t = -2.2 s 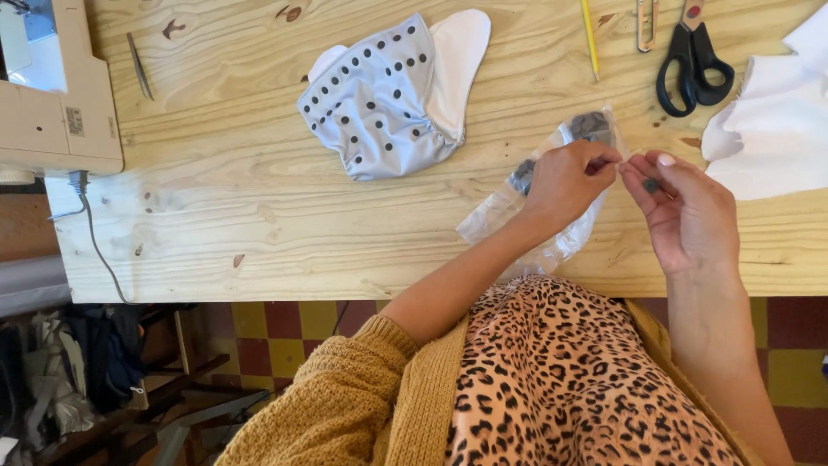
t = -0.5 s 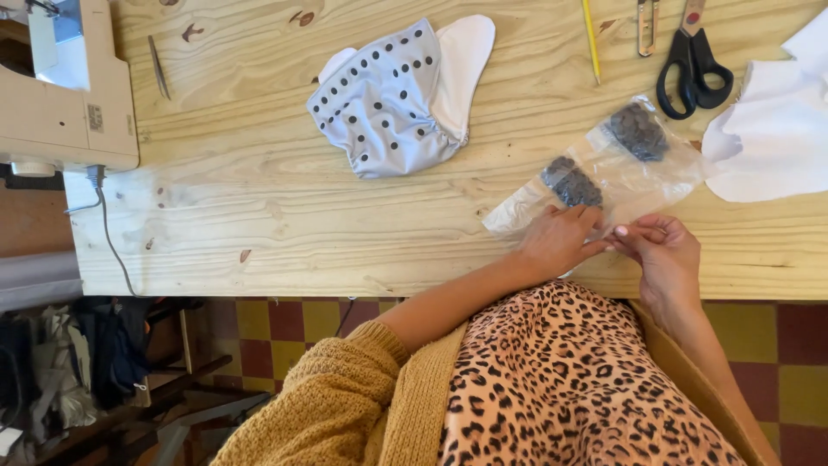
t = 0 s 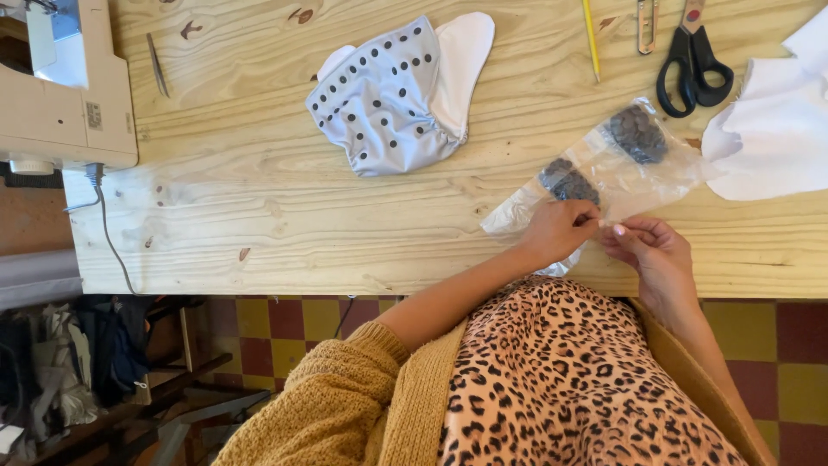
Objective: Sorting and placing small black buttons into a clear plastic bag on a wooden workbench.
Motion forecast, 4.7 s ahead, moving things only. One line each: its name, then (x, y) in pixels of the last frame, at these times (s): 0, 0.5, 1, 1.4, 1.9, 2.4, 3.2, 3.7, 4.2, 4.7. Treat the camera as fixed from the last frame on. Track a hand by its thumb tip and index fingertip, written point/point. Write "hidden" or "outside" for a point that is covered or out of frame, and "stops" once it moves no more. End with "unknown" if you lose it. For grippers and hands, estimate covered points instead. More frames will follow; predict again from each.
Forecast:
clear plastic bag of black buttons: (598, 179) (595, 179) (594, 180) (592, 180) (592, 181) (591, 183) (596, 195) (591, 187) (586, 174) (588, 181)
left hand: (596, 222)/(593, 231) (597, 208)/(594, 220) (600, 219)/(593, 227) (587, 216)/(585, 221) (587, 214)/(581, 220) (590, 211)/(584, 215) (586, 219)/(585, 217) (580, 224)/(582, 225) (536, 189)/(559, 166) (549, 182)/(562, 167)
right hand: (617, 229)/(626, 226) (611, 227)/(607, 233) (605, 223)/(606, 229) (607, 226)/(605, 231) (604, 221)/(603, 219) (598, 236)/(599, 242) (588, 236)/(589, 247) (581, 250)/(585, 236) (553, 243)/(558, 200) (562, 226)/(559, 201)

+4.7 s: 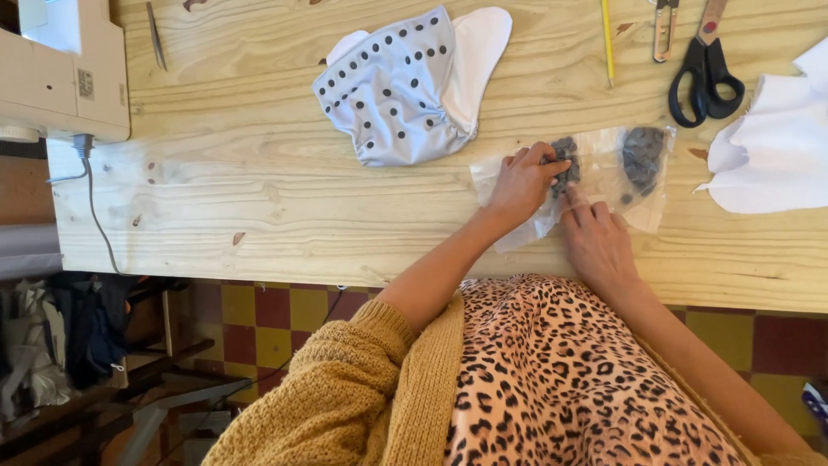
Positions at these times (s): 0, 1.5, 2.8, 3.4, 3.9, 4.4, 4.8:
clear plastic bag of black buttons: (593, 179) (593, 178) (581, 184) (576, 187) (574, 186) (572, 184) (560, 190)
handful of small black buttons: hidden hidden hidden hidden (595, 224) (593, 204) (590, 186)
left hand: (553, 178)/(567, 164) (551, 175)/(567, 162) (577, 206)/(575, 185) (574, 202)/(573, 179) (569, 198)/(567, 178) (557, 196)/(565, 177) (545, 187)/(567, 182)
right hand: (565, 222)/(564, 197) (574, 218)/(571, 210) (561, 189)/(569, 185) (560, 190)/(568, 197) (563, 192)/(567, 199) (562, 205)/(574, 206) (557, 197)/(577, 201)

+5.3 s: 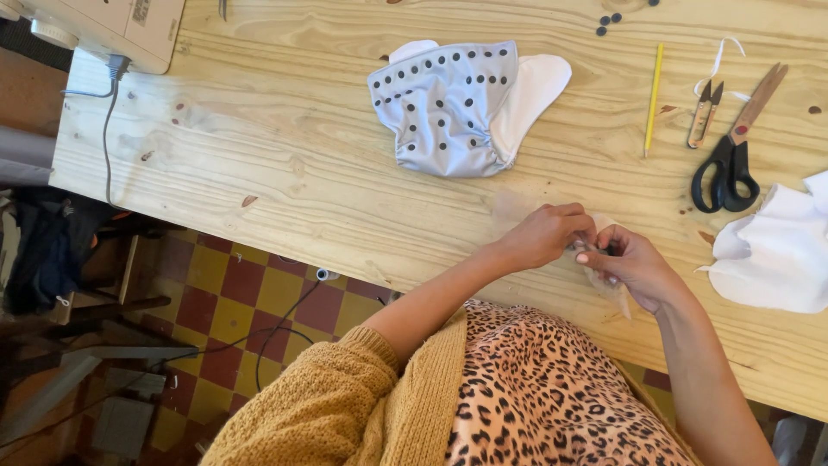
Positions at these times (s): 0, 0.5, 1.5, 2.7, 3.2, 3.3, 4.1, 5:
clear plastic bag of black buttons: (582, 243) (577, 241) (583, 245) (595, 243) (593, 245) (594, 246) (600, 243) (592, 242)
handful of small black buttons: (611, 247) (608, 251) (641, 196) outside outside stops
left hand: (572, 235)/(592, 242) (562, 232)/(584, 237) (569, 257)/(576, 256) (586, 263)/(591, 262) (585, 266)/(590, 263) (585, 266)/(591, 264) (591, 266)/(597, 265) (573, 258)/(575, 257)
right hand: (579, 257)/(599, 250) (586, 262)/(586, 249) (650, 206)/(634, 182) (698, 5)/(685, 13) outside/(708, 1) outside (609, 10)/(591, 13) (609, 274)/(588, 262)

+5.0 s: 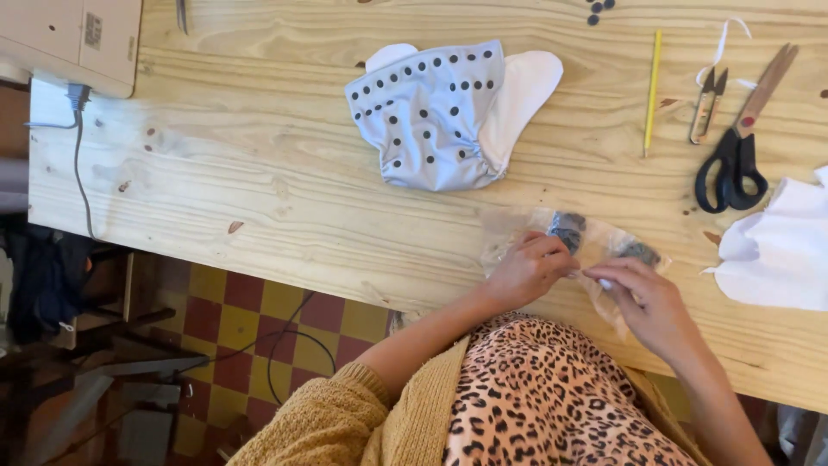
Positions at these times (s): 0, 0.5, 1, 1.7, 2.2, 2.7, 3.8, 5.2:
clear plastic bag of black buttons: (591, 250) (590, 254) (591, 255) (591, 239) (578, 246) (558, 237) (565, 224) (589, 252)
left hand: (572, 267)/(575, 265) (570, 264)/(565, 266) (586, 279)/(572, 280) (563, 259)/(567, 256) (553, 267)/(557, 264) (543, 238)/(553, 237) (538, 236)/(547, 230) (545, 228)/(548, 225)
right hand: (610, 283)/(588, 271) (614, 284)/(578, 276) (577, 279)/(575, 271) (577, 268)/(578, 262) (576, 265)/(583, 250) (563, 248)/(556, 238) outside (694, 259)/(690, 252)

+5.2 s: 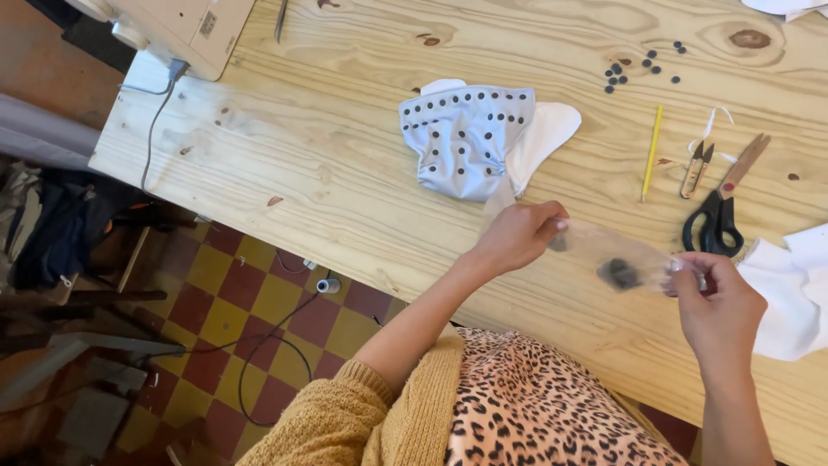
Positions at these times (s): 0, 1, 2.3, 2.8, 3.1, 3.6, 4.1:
clear plastic bag of black buttons: (593, 251) (579, 310) outside outside outside outside hidden
left hand: (558, 223)/(560, 224) (561, 304)/(563, 297) outside outside outside (824, 302)/outside outside
right hand: (681, 267)/(678, 261) (602, 307)/(631, 328) outside outside outside outside outside

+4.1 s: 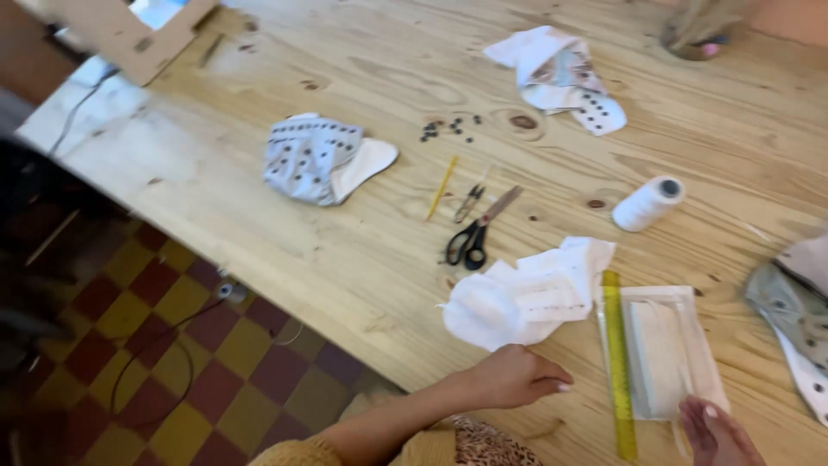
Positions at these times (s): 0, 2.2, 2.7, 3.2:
left hand: (563, 387)/(567, 381) outside outside outside

